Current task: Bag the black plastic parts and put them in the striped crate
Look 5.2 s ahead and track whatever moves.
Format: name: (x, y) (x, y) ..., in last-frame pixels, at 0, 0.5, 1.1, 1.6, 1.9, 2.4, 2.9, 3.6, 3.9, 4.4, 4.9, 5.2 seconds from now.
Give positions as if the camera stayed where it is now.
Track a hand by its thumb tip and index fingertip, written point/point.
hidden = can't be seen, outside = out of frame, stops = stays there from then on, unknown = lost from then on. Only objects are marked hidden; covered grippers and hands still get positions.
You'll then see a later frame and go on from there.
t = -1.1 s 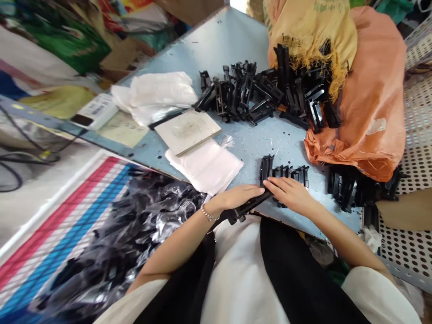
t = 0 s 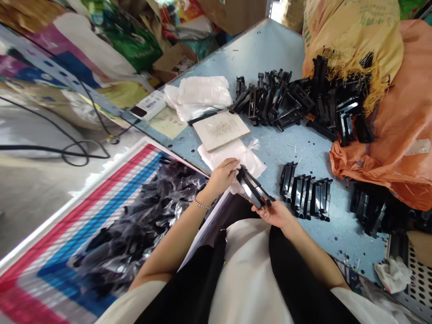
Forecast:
black plastic part: (254, 188) (252, 184) (262, 188) (260, 189) (250, 187) (135, 193) hidden hidden hidden hidden hidden hidden
black plastic part: (288, 178) (288, 178) (288, 178) (288, 178) (288, 178) (288, 178) (278, 177) (256, 184) (263, 178) (169, 190) hidden hidden
black plastic part: hidden hidden hidden hidden hidden hidden hidden (296, 197) (296, 197) (296, 197) (275, 191) (273, 181)
clear plastic bag: (242, 174) (239, 172) (240, 168) (241, 166) (249, 175) (133, 191) hidden hidden hidden hidden hidden hidden
clear plastic bag: hidden hidden hidden hidden hidden hidden (242, 170) (240, 170) (259, 170) (169, 188) hidden hidden
left hand: (233, 172)/(241, 164) (231, 176)/(237, 159) (233, 184)/(235, 164) (235, 192)/(238, 173) (255, 214)/(267, 196) (164, 189)/(163, 182) (242, 172)/(241, 176) (234, 175)/(246, 165) (249, 202)/(265, 192) (182, 204)/(186, 196) (245, 179)/(245, 179) (242, 167)/(238, 170)
right hand: (260, 199)/(257, 200) (261, 194)/(251, 201) (270, 204)/(263, 210) (268, 200)/(260, 209) (256, 195)/(255, 200) (268, 195)/(261, 191) (290, 173)/(282, 168) (261, 194)/(252, 196) (268, 192)/(263, 194) (283, 193)/(271, 187) (291, 187)/(285, 183) (278, 194)/(276, 198)

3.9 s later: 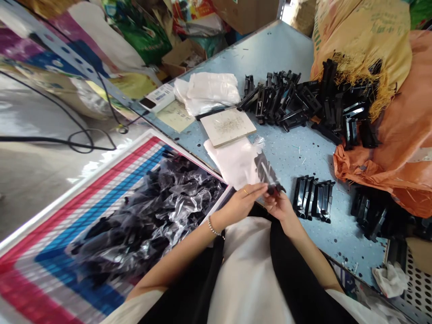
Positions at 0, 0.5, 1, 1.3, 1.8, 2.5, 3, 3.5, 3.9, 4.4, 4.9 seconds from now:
black plastic part: (268, 176) (176, 181) hidden hidden hidden hidden hidden hidden hidden hidden hidden
black plastic part: (302, 195) (302, 195) (282, 188) (282, 177) (263, 181) (259, 193) (260, 188) (145, 190) hidden hidden hidden
black plastic part: hidden hidden hidden (314, 198) (314, 198) (314, 198) (314, 198) (314, 198) (314, 198) (268, 191) (261, 178)
clear plastic bag: (265, 167) (176, 179) hidden hidden hidden hidden hidden hidden hidden hidden hidden
clear plastic bag: hidden hidden (247, 164) (247, 166) (247, 166) (251, 171) (258, 172) (143, 187) hidden hidden hidden
clear plastic bag: hidden hidden hidden hidden hidden hidden hidden hidden (245, 165) (248, 171) (258, 170)
left hand: (254, 198)/(270, 188) (188, 196)/(191, 188) (249, 176)/(249, 175) (247, 164)/(243, 166) (241, 169)/(251, 163) (248, 199)/(262, 189) (259, 218)/(272, 204) (163, 192)/(164, 196) (248, 173)/(248, 176) (241, 168)/(250, 166) (257, 200)/(272, 188)
right hand: (272, 190)/(267, 191) (286, 192)/(275, 185) (294, 186)/(289, 182) (282, 192)/(279, 196) (265, 190)/(260, 196) (266, 198)/(260, 206) (255, 203)/(253, 203) (327, 192)/(326, 193) (315, 205)/(320, 198) (272, 196)/(268, 197) (262, 182)/(262, 184)

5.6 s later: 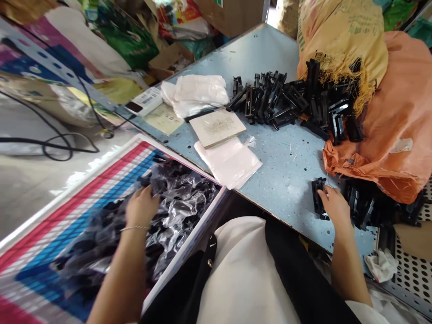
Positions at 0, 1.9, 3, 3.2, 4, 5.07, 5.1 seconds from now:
black plastic part: (320, 197) (236, 167) hidden hidden hidden hidden hidden
black plastic part: hidden hidden hidden hidden (296, 153) (293, 190) (293, 192)
left hand: (175, 184)/(175, 183) (251, 195)/(267, 182) (222, 185)/(225, 186) (264, 154)/(268, 147) (294, 164)/(290, 152) (286, 179)/(288, 176) (286, 179)/(288, 176)
right hand: (321, 192)/(322, 186) (256, 182)/(255, 179) (262, 191)/(260, 189) (275, 185)/(271, 185) (308, 158)/(304, 155) (310, 142)/(312, 143) (311, 143)/(313, 144)

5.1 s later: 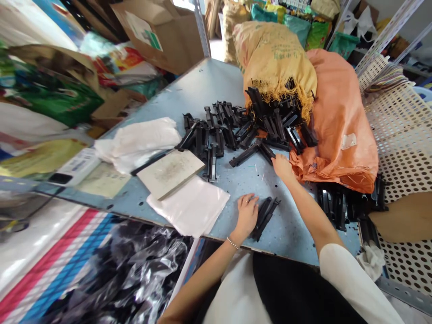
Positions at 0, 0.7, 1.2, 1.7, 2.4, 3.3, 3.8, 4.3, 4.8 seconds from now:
black plastic part: (265, 218) (280, 233) stops
black plastic part: (268, 154) (258, 198) (251, 206) (250, 225) stops
black plastic part: (244, 156) (244, 156) (244, 156) (233, 178) (245, 195) (250, 215) (252, 222) stops
black plastic part: hidden hidden hidden hidden hidden (278, 126) (245, 190) (239, 193) (244, 215)
left hand: (257, 204)/(259, 199) (261, 196)/(260, 185) (252, 199)/(256, 193) (240, 180)/(231, 172) (244, 186)/(247, 184) (248, 199)/(249, 189) (251, 191)/(254, 186) (240, 184)/(246, 184) (242, 206)/(241, 199)
right hand: (273, 159)/(276, 158) (263, 178)/(266, 184) (250, 186)/(251, 187) (244, 186)/(247, 184) (244, 218)/(252, 215) (279, 137)/(280, 135) (263, 185)/(259, 181) (239, 219)/(245, 214) (275, 155)/(273, 149)

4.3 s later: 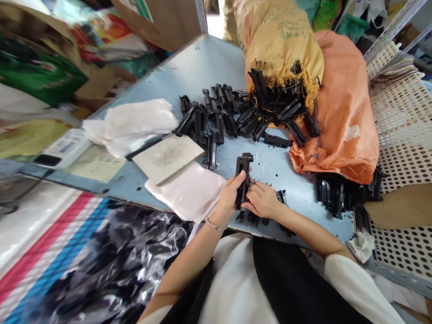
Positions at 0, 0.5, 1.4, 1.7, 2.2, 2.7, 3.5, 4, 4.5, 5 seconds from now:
black plastic part: (284, 221) (284, 221) (284, 221) (284, 221) (289, 206) (271, 217) stops
black plastic part: (242, 180) (245, 202) hidden hidden (250, 201) (250, 201) (250, 201) (250, 201) (249, 208) (247, 207)
black plastic part: (277, 140) (275, 141) (241, 189) (242, 193) (237, 203) (221, 231) (195, 219) (181, 214) outside hidden
clear plastic bag: hidden hidden hidden hidden hidden hidden (199, 195) (206, 194) (12, 322) hidden
left hand: (244, 171)/(248, 172) (243, 193)/(242, 187) (248, 179)/(249, 180) (243, 187)/(242, 189) (239, 191)/(241, 193) (220, 204)/(226, 210) (189, 188)/(195, 187) (211, 238)/(220, 221) (74, 286)/(76, 285) (204, 197)/(203, 200)
right hand: (241, 205)/(247, 201) (277, 144)/(275, 138) (249, 186)/(252, 189) (251, 212)/(254, 213) (287, 203)/(285, 194) (248, 212)/(242, 206) (222, 218)/(217, 220) (217, 216)/(219, 220) (245, 201)/(243, 193) (243, 203)/(245, 189)

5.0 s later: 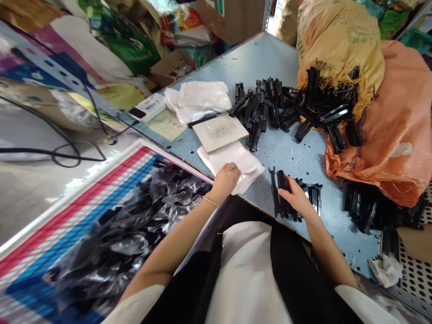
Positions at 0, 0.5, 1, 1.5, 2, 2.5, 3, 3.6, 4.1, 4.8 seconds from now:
black plastic part: (298, 189) (298, 189) (298, 189) (298, 189) (298, 189) (298, 189) (298, 189) (298, 189) (298, 189) (282, 192)
black plastic part: (279, 193) (263, 183) (272, 171) (253, 176) (248, 180) (251, 175) (256, 174) (205, 196) hidden hidden
clear plastic bag: (242, 167) (240, 172) (240, 170) (240, 171) (242, 169) (240, 170) (253, 168) (203, 191) hidden hidden
left hand: (242, 174)/(241, 176) (234, 168)/(238, 167) (237, 170)/(244, 170) (233, 172)/(239, 159) (236, 171)/(241, 157) (228, 173)/(236, 158) (249, 198)/(268, 185) (224, 220)/(233, 204) unknown
right hand: (278, 187)/(280, 176) (268, 172)/(258, 176) (265, 179)/(273, 167) (253, 190)/(262, 168) (249, 198)/(256, 180) (264, 187)/(264, 196) (264, 183)/(262, 193) (226, 219)/(219, 210) (267, 201)/(264, 197) (286, 202)/(286, 199)

